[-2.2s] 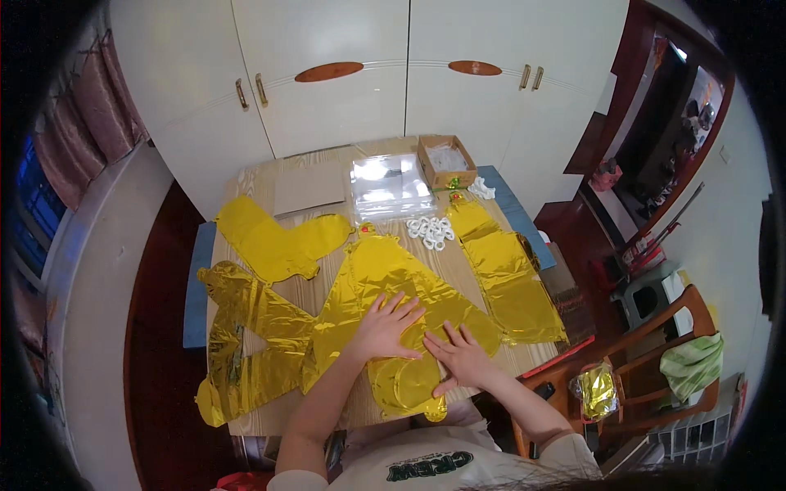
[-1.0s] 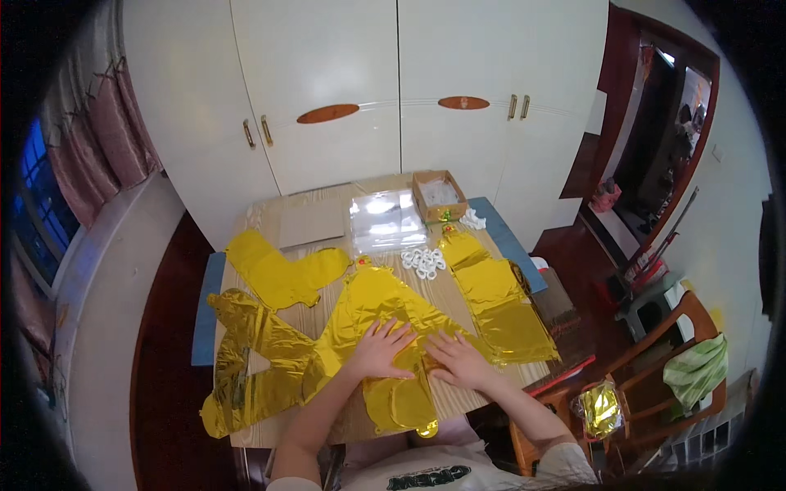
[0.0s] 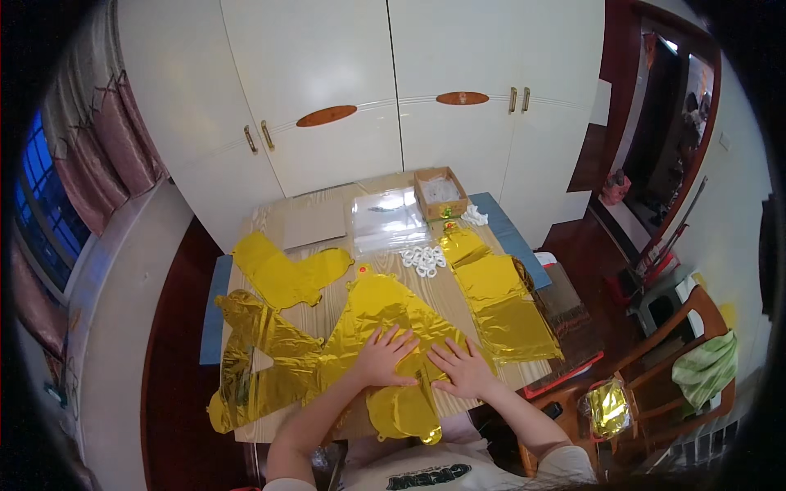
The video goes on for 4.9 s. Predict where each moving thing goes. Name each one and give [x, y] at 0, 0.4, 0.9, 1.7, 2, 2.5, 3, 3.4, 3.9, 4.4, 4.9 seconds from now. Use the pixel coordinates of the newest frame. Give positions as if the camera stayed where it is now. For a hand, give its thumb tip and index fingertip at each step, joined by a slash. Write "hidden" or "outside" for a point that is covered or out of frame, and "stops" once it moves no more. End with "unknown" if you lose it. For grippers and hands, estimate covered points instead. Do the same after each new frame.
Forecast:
left hand: [416, 384]/[416, 338] [415, 383]/[415, 338] [413, 384]/[414, 338] [401, 357]/[403, 339] [397, 343]/[391, 345] [389, 348]/[378, 351] [389, 350]/[375, 353] [387, 349]/[380, 348] [414, 364]/[427, 343] [422, 376]/[425, 361] [420, 350]/[417, 334]
right hand: [433, 385]/[432, 353] [459, 360]/[478, 337] [462, 361]/[474, 335] [409, 393]/[407, 386] [390, 399]/[390, 391] [439, 378]/[422, 369] [443, 380]/[426, 372] stops

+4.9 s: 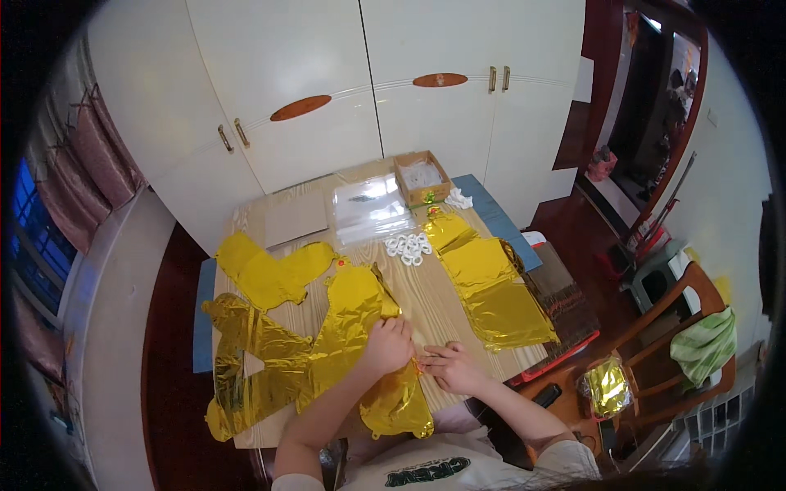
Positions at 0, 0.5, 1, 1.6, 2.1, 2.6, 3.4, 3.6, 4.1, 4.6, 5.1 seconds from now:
left hand: [411, 342]/[406, 325] [401, 311]/[394, 301] [405, 325]/[388, 275] [404, 305]/[389, 268] [345, 376]/[335, 349] [358, 366]/[347, 338] [369, 370]/[356, 342] [373, 371]/[359, 343] [376, 374]/[366, 345] [353, 384]/[332, 363] [337, 423]/[312, 420]
right hand: [435, 374]/[422, 368] [435, 375]/[422, 367] [436, 380]/[427, 374] [438, 385]/[430, 380] [407, 327]/[406, 302] [393, 322]/[401, 295] [396, 333]/[403, 298] [396, 333]/[403, 298] unknown

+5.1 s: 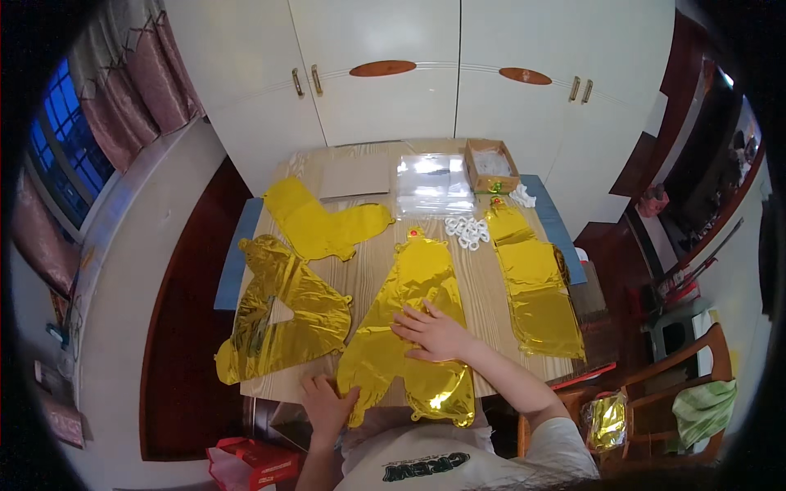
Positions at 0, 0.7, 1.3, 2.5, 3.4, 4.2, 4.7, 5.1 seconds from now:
left hand: [353, 390]/[327, 381] [396, 380]/[391, 373] [460, 371]/[450, 364] [418, 350]/[412, 307] [402, 379]/[415, 315] [405, 336]/[397, 290] [399, 297]/[385, 263] [414, 336]/[408, 299]
right hand: [408, 353]/[396, 326] [410, 355]/[402, 324] [444, 332]/[441, 310] [452, 345]/[446, 338] [451, 349]/[443, 335] [418, 390]/[402, 371] stops

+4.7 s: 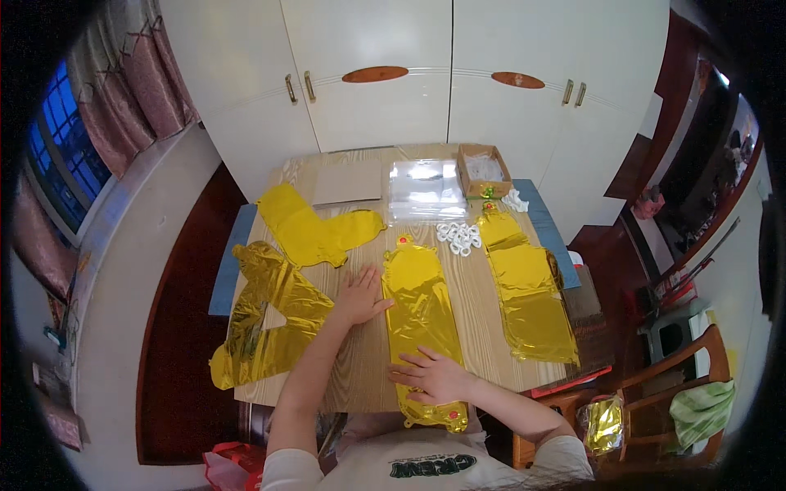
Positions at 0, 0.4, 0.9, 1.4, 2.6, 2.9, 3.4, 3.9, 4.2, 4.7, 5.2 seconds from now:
grey-brown cardboard sheet: [348, 182] [348, 182] [348, 182] [348, 182] [394, 233] [417, 305] [417, 314] stops
left hand: [391, 304]/[377, 270] [406, 342]/[400, 306] [404, 332]/[388, 285] [385, 273]/[372, 247] [401, 248]/[398, 248] [426, 335]/[427, 315] [399, 341]/[402, 314] [399, 347]/[402, 322] [399, 349]/[409, 329] [403, 354]/[410, 330] unknown
right hand: [409, 396]/[393, 376] [410, 396]/[392, 377] [408, 417]/[395, 394] [425, 385]/[415, 355] [465, 315]/[466, 295] [456, 309]/[456, 292] [460, 322]/[460, 304] [443, 339]/[441, 318] [444, 339]/[444, 318] [445, 336]/[444, 317] [460, 388]/[441, 343]

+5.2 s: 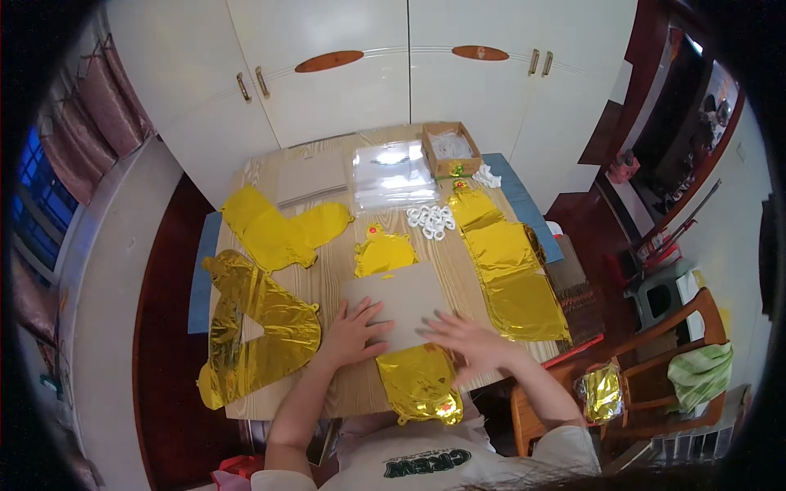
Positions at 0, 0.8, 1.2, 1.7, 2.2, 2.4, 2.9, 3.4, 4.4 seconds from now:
gold foil letter balloon bundle: [403, 327] [397, 303] [399, 310] [400, 327] [399, 328] [399, 328] [400, 328] [399, 328] hidden
grey-brown cardboard sheet: [394, 310] [393, 313] [397, 319] [396, 339] stops
right hand: [451, 378]/[425, 335] [424, 309]/[430, 304] [423, 317]/[427, 307] [424, 340]/[430, 331] [424, 342]/[429, 331] [424, 344]/[430, 313] [431, 375]/[432, 322] [435, 360]/[433, 319] [435, 360]/[445, 349]

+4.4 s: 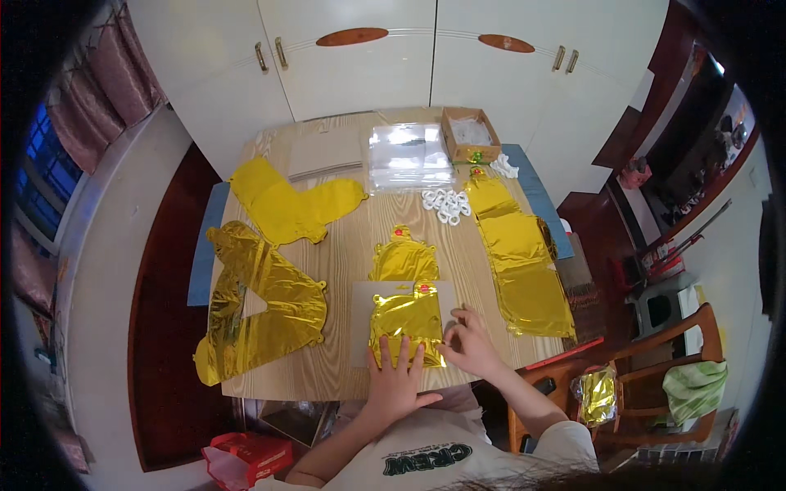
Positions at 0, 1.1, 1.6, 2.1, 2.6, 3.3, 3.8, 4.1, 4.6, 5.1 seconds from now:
right hand: [440, 347]/[451, 337] [434, 346]/[440, 331] [434, 344]/[439, 331] [434, 342]/[438, 320] [434, 343]/[439, 304] [432, 345]/[438, 306] [432, 342]/[426, 309] stops

